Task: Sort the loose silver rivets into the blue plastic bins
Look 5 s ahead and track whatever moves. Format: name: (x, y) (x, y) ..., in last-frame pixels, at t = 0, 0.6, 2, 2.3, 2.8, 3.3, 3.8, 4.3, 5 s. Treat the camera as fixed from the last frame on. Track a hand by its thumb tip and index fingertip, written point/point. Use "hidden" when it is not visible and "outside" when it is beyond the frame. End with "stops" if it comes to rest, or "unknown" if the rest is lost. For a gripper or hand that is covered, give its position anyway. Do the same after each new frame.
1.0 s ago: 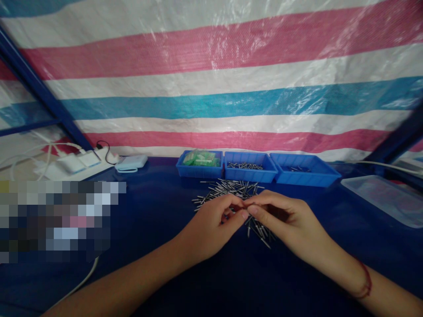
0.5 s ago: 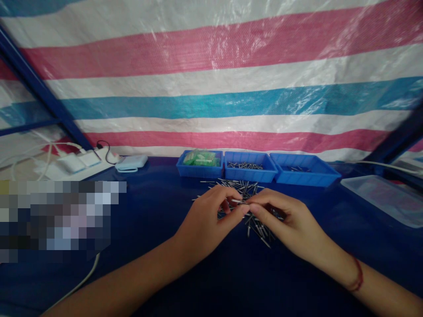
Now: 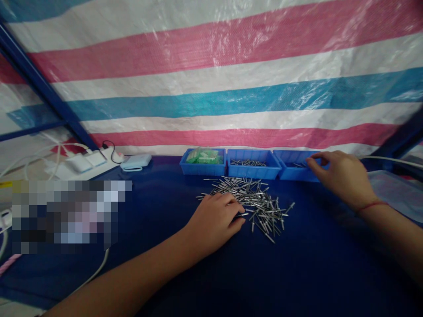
silver rivet: (243, 214) (248, 203) (248, 203) (248, 203) (249, 203) (248, 201) (297, 155) hidden hidden
left hand: (244, 220)/(244, 215) (245, 205)/(248, 207) (248, 203)/(253, 204) (249, 203)/(252, 203) (247, 202)/(251, 202) (243, 199)/(250, 198) (243, 215)/(241, 202) (235, 217)/(233, 214) (243, 210)/(244, 210)
right hand: (309, 156)/(308, 162) (257, 206)/(249, 201) (248, 213)/(240, 212) (248, 213)/(238, 212) (247, 212)/(238, 211) (250, 207)/(248, 210) (303, 160)/(300, 162) (289, 167)/(288, 169) (250, 216)/(248, 219)

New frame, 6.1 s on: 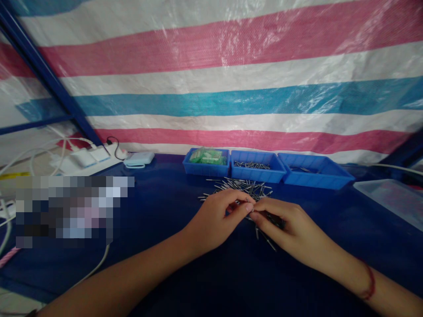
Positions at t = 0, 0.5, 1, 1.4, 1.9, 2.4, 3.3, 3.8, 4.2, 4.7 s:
silver rivet: (252, 207) (251, 203) (267, 183) (305, 170) hidden hidden hidden hidden hidden hidden
silver rivet: hidden hidden hidden hidden (242, 206) (253, 206) (252, 206) (253, 204) (256, 199) (312, 160)
left hand: (251, 205)/(257, 206) (247, 203)/(254, 201) (246, 213)/(247, 200) (235, 219)/(231, 215) (240, 207)/(238, 209) (251, 209)/(253, 206) (251, 203)/(253, 202) (249, 202)/(255, 200) (246, 202)/(250, 200) (237, 217)/(232, 211)
right hand: (252, 214)/(255, 225) (256, 208)/(251, 209) (278, 184)/(275, 184) (313, 164)/(310, 166) (267, 200)/(261, 193) (252, 216)/(242, 214) (252, 213)/(243, 211) (254, 208)/(251, 207) (262, 204)/(259, 199) (318, 160)/(315, 165)

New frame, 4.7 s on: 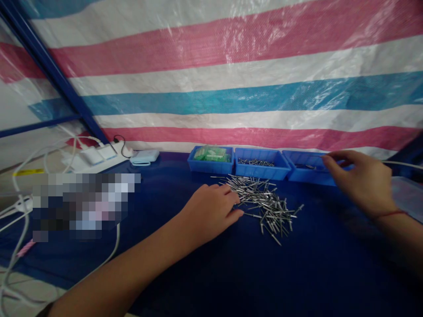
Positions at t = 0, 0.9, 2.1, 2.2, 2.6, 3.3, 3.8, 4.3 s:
silver rivet: hidden hidden (258, 205) (258, 204) (257, 204) (251, 199) (278, 167) (313, 167)
left hand: (242, 212)/(237, 206) (237, 208)/(234, 211) (261, 211)/(262, 217) (261, 211)/(262, 219) (261, 212)/(263, 217) (258, 203)/(254, 202) (261, 206)/(254, 204) (249, 223)/(246, 218)
right hand: (324, 156)/(320, 161) (274, 189)/(271, 186) (262, 207)/(258, 206) (261, 208)/(257, 205) (262, 207)/(258, 205) (261, 206)/(255, 203) (291, 179)/(287, 179) (318, 162)/(324, 166)

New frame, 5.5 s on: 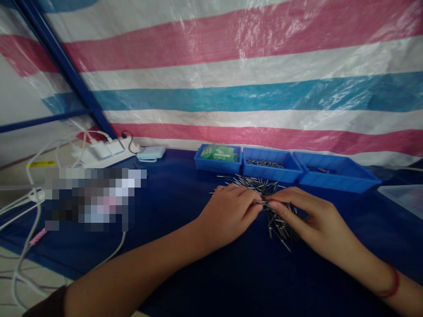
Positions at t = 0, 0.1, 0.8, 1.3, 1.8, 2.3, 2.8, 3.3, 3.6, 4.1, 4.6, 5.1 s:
silver rivet: (260, 203) (264, 201) (267, 205) (268, 202) (272, 199) (328, 164) hidden hidden hidden hidden hidden hidden
silver rivet: hidden hidden hidden hidden hidden hidden (261, 201) (268, 201) (270, 203) (268, 205) (270, 202) (276, 201)
left hand: (262, 207)/(260, 206) (261, 203)/(260, 204) (266, 200)/(266, 202) (266, 199)/(268, 201) (263, 198)/(264, 205) (253, 217)/(246, 214) (259, 204)/(257, 209) (269, 204)/(265, 205) (271, 204)/(271, 205) (269, 201)/(270, 203) (266, 198)/(270, 200) (266, 199)/(266, 199)
right hand: (273, 208)/(266, 205) (272, 207)/(265, 203) (268, 212)/(260, 208) (270, 208)/(266, 208) (281, 206)/(276, 206) (333, 159)/(334, 160) (288, 191)/(281, 189) (273, 209)/(266, 208) (271, 208)/(263, 209) (270, 211)/(268, 222) (273, 207)/(269, 211) (285, 201)/(288, 209)

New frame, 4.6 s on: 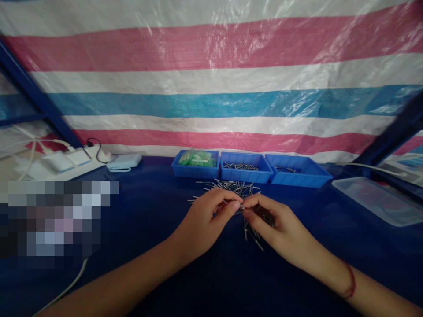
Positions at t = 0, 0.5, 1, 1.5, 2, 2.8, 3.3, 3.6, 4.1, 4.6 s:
pile of loose silver rivets: (241, 194) (241, 194) (241, 194) (241, 194) (241, 194) (241, 194) (241, 194) (241, 194) (241, 194) (236, 203)
silver rivet: (241, 206) (246, 206) (287, 168) hidden hidden hidden hidden hidden hidden hidden
silver rivet: hidden hidden hidden hidden (232, 201) (239, 206) (236, 205) (238, 207) (294, 170) hidden
left hand: (237, 203)/(242, 204) (237, 204)/(238, 203) (243, 225)/(248, 222) (240, 229)/(246, 227) (226, 202)/(236, 198) (241, 212)/(246, 209) (238, 208)/(240, 207) (239, 209)/(238, 204) (239, 211)/(242, 198) (220, 215)/(213, 185)
right hand: (243, 211)/(241, 215) (253, 204)/(256, 212) (292, 166)/(295, 162) (263, 187)/(259, 186) (256, 203)/(248, 203) (247, 206)/(245, 208) (246, 208)/(245, 209) (242, 211)/(239, 214) (301, 161)/(301, 169) (256, 221)/(250, 190)

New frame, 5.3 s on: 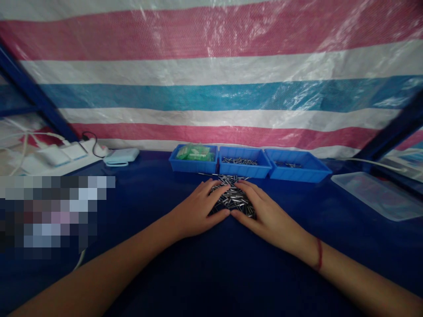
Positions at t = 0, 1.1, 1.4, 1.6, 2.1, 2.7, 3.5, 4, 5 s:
left hand: (228, 212)/(232, 187) (229, 205)/(231, 201) (224, 205)/(229, 200) (225, 203)/(226, 203) (223, 202)/(223, 202) (231, 201)/(232, 203) (236, 206)/(236, 202) (235, 201)/(234, 198) (225, 209)/(225, 202)
right hand: (235, 213)/(231, 186) (240, 206)/(236, 207) (237, 211)/(231, 203) (238, 208)/(232, 203) (239, 207)/(232, 203) (239, 204)/(233, 202) (242, 203)/(237, 200) (242, 201)/(236, 199) (260, 179)/(258, 190)

